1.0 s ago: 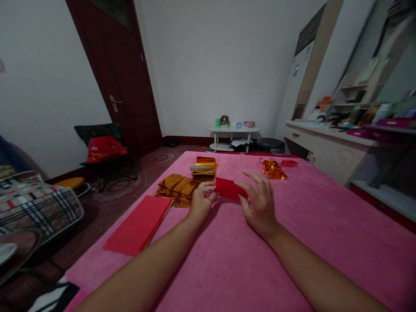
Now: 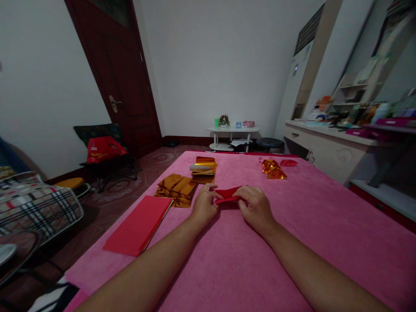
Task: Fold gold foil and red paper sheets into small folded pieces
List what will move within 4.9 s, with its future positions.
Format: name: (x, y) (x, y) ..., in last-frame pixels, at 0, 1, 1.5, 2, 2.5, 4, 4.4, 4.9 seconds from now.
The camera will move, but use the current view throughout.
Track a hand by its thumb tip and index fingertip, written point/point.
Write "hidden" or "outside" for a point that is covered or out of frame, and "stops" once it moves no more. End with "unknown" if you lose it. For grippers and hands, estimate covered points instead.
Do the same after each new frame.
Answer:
red paper sheet: (228, 195) (232, 191) (232, 197) (232, 197) (232, 194) (227, 183) (229, 184) (230, 184)
left hand: (220, 202)/(225, 200) (228, 210)/(235, 196) (226, 209)/(228, 208) (224, 205)/(217, 206) (224, 206)/(218, 200) (221, 189)/(220, 194) (222, 191)/(220, 197) (223, 193)/(220, 193)
right hand: (243, 200)/(235, 198) (242, 207)/(236, 205) (248, 214)/(245, 215) (243, 203)/(249, 207) (242, 204)/(246, 205) (240, 192)/(240, 195) (243, 192)/(244, 199) (243, 192)/(247, 200)

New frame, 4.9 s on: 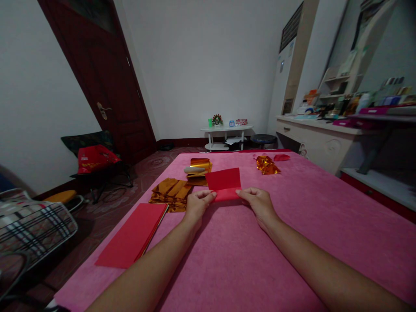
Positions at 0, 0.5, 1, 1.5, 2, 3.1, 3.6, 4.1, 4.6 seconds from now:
red paper sheet: (224, 184) (224, 185) (224, 184) (224, 184) (225, 184) (225, 186) (224, 195) stops
left hand: (218, 193)/(215, 194) (218, 194)/(215, 186) (217, 193)/(216, 194) (217, 193)/(216, 197) (217, 193)/(216, 196) (217, 194)/(215, 195) (216, 202)/(217, 199) (221, 204)/(227, 206) (225, 207)/(227, 201)
right hand: (237, 191)/(242, 198) (237, 191)/(239, 194) (238, 191)/(239, 191) (239, 192)/(240, 193) (239, 192)/(242, 194) (239, 192)/(243, 196) (240, 200)/(241, 198) (241, 200)/(237, 201) (237, 201)/(239, 195)

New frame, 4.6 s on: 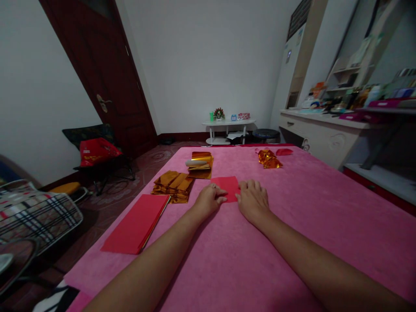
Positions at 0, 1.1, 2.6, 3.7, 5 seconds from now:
left hand: (226, 199)/(228, 194) (214, 205)/(226, 193) (218, 180)/(218, 187) (220, 180)/(216, 179) (223, 187)/(224, 182)
right hand: (239, 194)/(241, 188) (233, 206)/(240, 192) (241, 180)/(242, 186) (242, 175)/(245, 169) (236, 187)/(232, 182)

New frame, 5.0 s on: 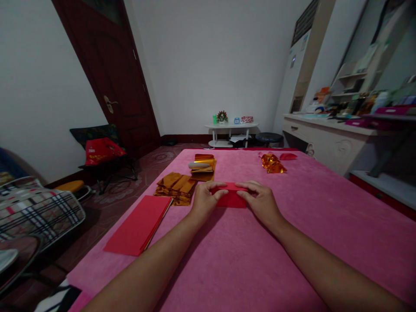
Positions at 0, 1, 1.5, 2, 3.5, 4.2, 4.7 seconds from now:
left hand: (227, 191)/(227, 186) (224, 187)/(225, 185) (226, 188)/(228, 189) (227, 189)/(229, 191) (223, 188)/(223, 190) (221, 187)/(222, 189) (219, 184)/(220, 186)
right hand: (239, 191)/(235, 186) (244, 188)/(240, 187) (241, 190)/(238, 189) (242, 188)/(244, 189) (250, 184)/(255, 185) stops

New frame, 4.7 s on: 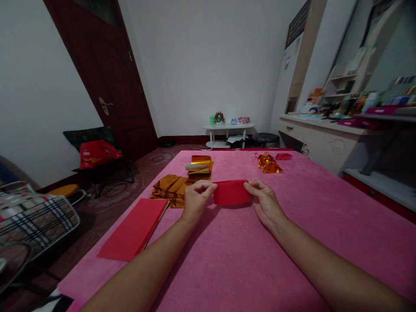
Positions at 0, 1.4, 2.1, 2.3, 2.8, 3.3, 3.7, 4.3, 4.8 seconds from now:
red paper sheet: (231, 192) (229, 189) (232, 190) (233, 190) (233, 192) (233, 193) (232, 194) (232, 198) (231, 205)
left hand: (215, 186)/(216, 187) (213, 184)/(214, 186) (215, 186)/(216, 188) (215, 185)/(216, 188) (217, 186)/(217, 189) (217, 187)/(216, 189) (216, 186)/(213, 182) (224, 193)/(227, 193) (222, 192)/(224, 198)
right hand: (246, 184)/(251, 185) (246, 183)/(248, 184) (247, 183)/(251, 183) (247, 183)/(253, 184) (248, 184)/(254, 180) (248, 184)/(254, 182) (246, 184)/(252, 182) (243, 187)/(249, 185) (234, 194)/(233, 187)

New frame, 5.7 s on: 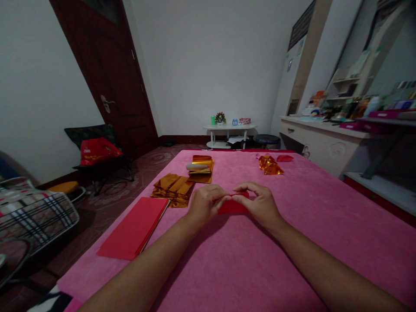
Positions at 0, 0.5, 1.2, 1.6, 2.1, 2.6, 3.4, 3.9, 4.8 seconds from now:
red paper sheet: (233, 205) (232, 201) (236, 199) (229, 192) (230, 180) (229, 179) (216, 173) (215, 173) (228, 176)
left hand: (230, 198)/(232, 199) (227, 195)/(229, 197) (223, 191)/(225, 193) (217, 187)/(217, 188) (212, 183)/(217, 180) (219, 184)/(212, 176) (216, 183)/(218, 189) (215, 182)/(216, 188) (216, 183)/(218, 194)
right hand: (234, 196)/(235, 193) (238, 193)/(238, 194) (246, 185)/(244, 191) (245, 187)/(244, 187) (249, 190)/(245, 193) (250, 191)/(245, 194) (235, 233)/(226, 222) unknown

